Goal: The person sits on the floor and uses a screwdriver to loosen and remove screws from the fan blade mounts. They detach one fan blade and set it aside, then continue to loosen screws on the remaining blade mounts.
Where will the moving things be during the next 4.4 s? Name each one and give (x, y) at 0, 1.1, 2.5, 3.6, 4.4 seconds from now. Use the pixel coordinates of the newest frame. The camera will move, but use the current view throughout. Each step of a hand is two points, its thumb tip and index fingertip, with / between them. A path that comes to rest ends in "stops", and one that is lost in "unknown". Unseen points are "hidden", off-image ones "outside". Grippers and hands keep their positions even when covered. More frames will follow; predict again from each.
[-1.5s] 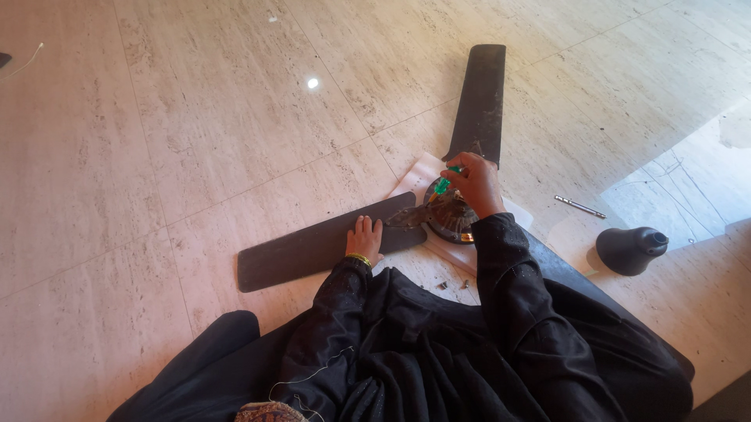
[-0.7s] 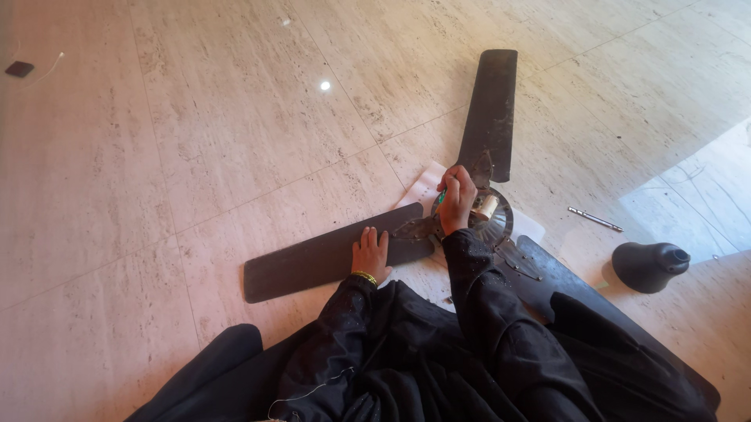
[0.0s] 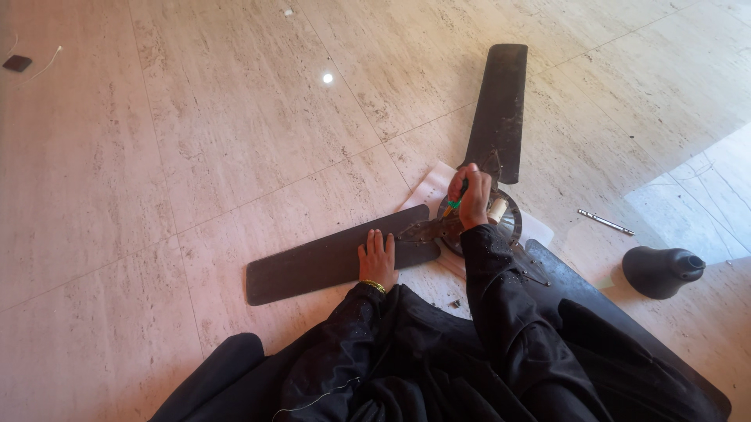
right hand: (474, 164)/(461, 188) (462, 177)/(473, 181) (444, 186)/(459, 188) (453, 183)/(467, 188) (451, 185)/(466, 190)

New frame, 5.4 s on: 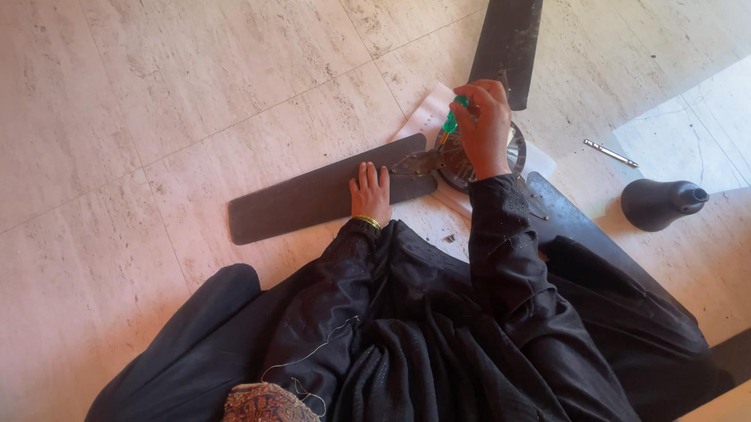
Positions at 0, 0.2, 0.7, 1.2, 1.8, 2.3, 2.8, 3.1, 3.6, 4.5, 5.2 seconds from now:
green-handled screwdriver: (452, 123) (454, 122) (391, 173) (386, 177) (455, 114) (453, 119) (454, 124) (453, 125) (447, 128) (439, 218) (446, 232)
left hand: (384, 199)/(381, 166) (385, 202)/(382, 167) (383, 199)/(382, 167) (388, 205)/(380, 170) (383, 197)/(382, 166) (385, 199)/(382, 166) (384, 200)/(382, 166) (385, 202)/(382, 166) (386, 203)/(382, 166) (394, 210)/(384, 171) (397, 211)/(387, 173)
right hand: (454, 104)/(457, 91) (461, 103)/(466, 89) (444, 131)/(437, 110) (384, 180)/(375, 174) (451, 120)/(458, 96) (448, 123)/(456, 103) (445, 130)/(449, 104) (454, 103)/(462, 87) (445, 115)/(449, 96) (448, 156)/(438, 152) (446, 228)/(448, 217)

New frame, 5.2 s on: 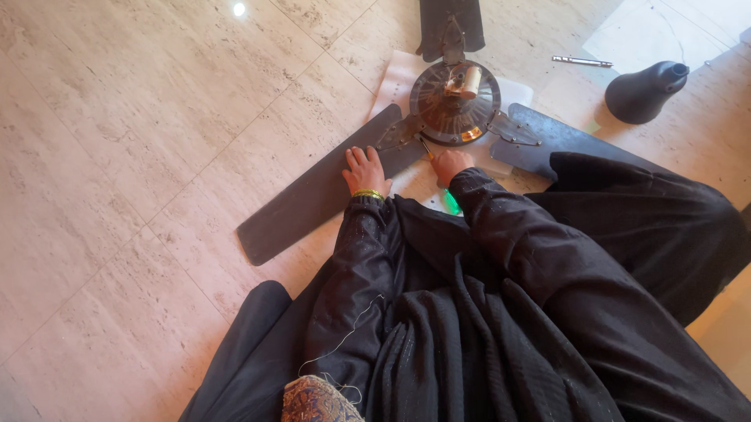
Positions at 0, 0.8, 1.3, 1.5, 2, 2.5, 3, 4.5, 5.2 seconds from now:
green-handled screwdriver: (444, 185) (537, 161) (514, 170) (519, 167) (512, 160) (479, 136) (469, 140) (474, 146) (475, 145)
left hand: (389, 180)/(368, 146) (455, 206)/(454, 193) (471, 193)/(472, 192) (469, 190)/(469, 191) (424, 138)/(422, 137) (410, 114)/(410, 108) stops
right hand: (443, 182)/(442, 171) (544, 177)/(546, 168) (526, 184)/(525, 175) (526, 179)/(526, 170) (519, 174)/(513, 159) (487, 156)/(482, 137) (479, 159)/(474, 141) stops

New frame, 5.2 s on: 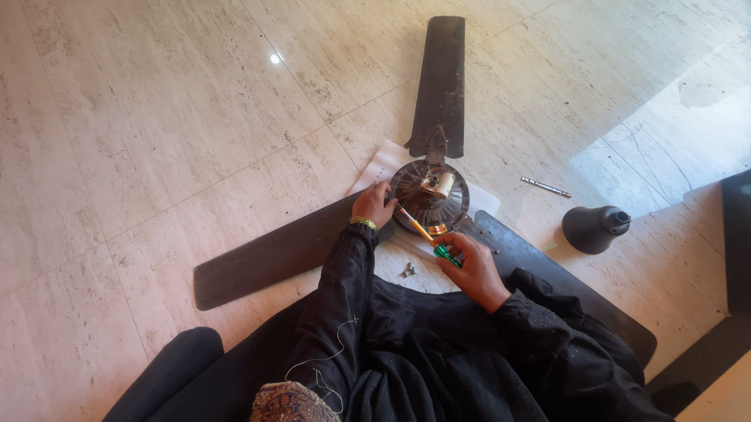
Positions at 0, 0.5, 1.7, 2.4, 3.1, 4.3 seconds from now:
green-handled screwdriver: (433, 243) (433, 244) (442, 239) (454, 239) (473, 229) (475, 226)
left hand: (393, 201)/(387, 195) (393, 201)/(386, 200) (395, 200)/(388, 195) (397, 186)/(390, 194) (398, 194)/(393, 192) (403, 268)/(407, 266)
right hand: (438, 260)/(437, 241) (437, 260)/(436, 241) (445, 256)/(449, 233) (453, 252)/(459, 229) (472, 242)/(478, 225) (473, 241)/(480, 224)

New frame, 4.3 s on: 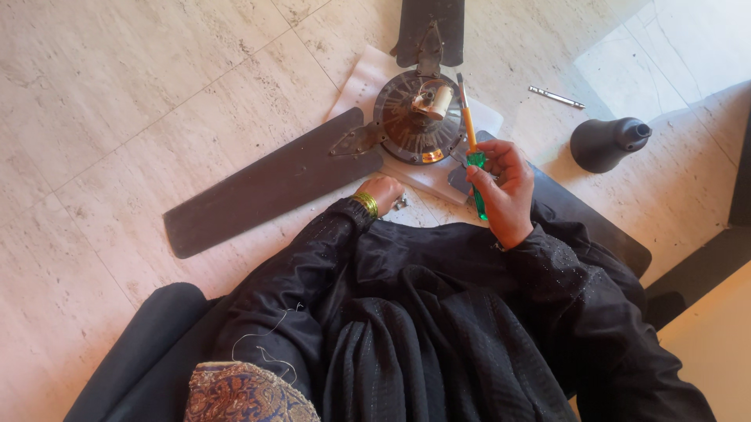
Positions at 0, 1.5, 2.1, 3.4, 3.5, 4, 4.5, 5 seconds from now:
green-handled screwdriver: (473, 150) (531, 120) (488, 130) (512, 115) (514, 113) (538, 114) (615, 93) (625, 121)
dark brown fan blade: (272, 185) (272, 185) (272, 185) (266, 182) (258, 179) (238, 182) (279, 161) (279, 161)
left hand: (391, 201)/(394, 199) (395, 196)/(404, 187) (401, 202)/(407, 187) (331, 190)/(322, 113) (323, 183)/(307, 107) (294, 167)/(253, 105) (467, 146)/(472, 122) (521, 190)/(551, 183)
right hand: (470, 168)/(479, 148) (527, 134)/(538, 115) (503, 146)/(505, 118) (524, 128)/(531, 114) (528, 128)/(534, 115) (556, 130)/(565, 116) (651, 119)/(668, 104) (669, 138)/(676, 125)

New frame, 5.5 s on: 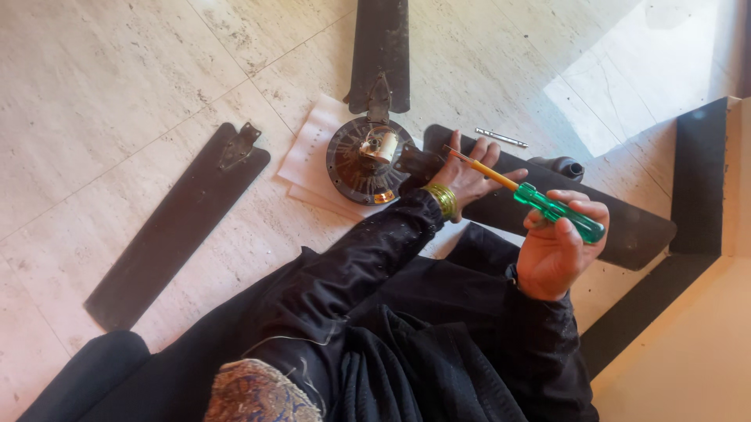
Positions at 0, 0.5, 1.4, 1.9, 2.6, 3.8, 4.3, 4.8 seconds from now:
green-handled screwdriver: (527, 195) (512, 216) (472, 195) (437, 160) (452, 144) (451, 155) (459, 163) (462, 162)
dark brown fan blade: (542, 199) (201, 118) (179, 212) (171, 214) stops
round fan motor with one blade: (371, 159) (371, 159) (371, 159) (371, 159) (373, 159) (371, 199) stops
white foam sheets: (358, 165) (358, 165) (358, 165) (358, 165) (366, 166) (364, 205) stops
left hand: (453, 217)/(523, 170) (187, 217)/(143, 128) (195, 274)/(151, 219) (341, 192)/(325, 156) (397, 148)/(381, 139) (338, 346)/(342, 330) (283, 272)/(275, 259) (303, 279)/(298, 275)
right hand: (568, 220)/(577, 208) (549, 246)/(559, 234) (483, 203)/(493, 195) (439, 160)/(444, 155) (470, 143)/(471, 139) (484, 157)/(483, 154) (495, 168)/(493, 163) (499, 169)/(498, 163)

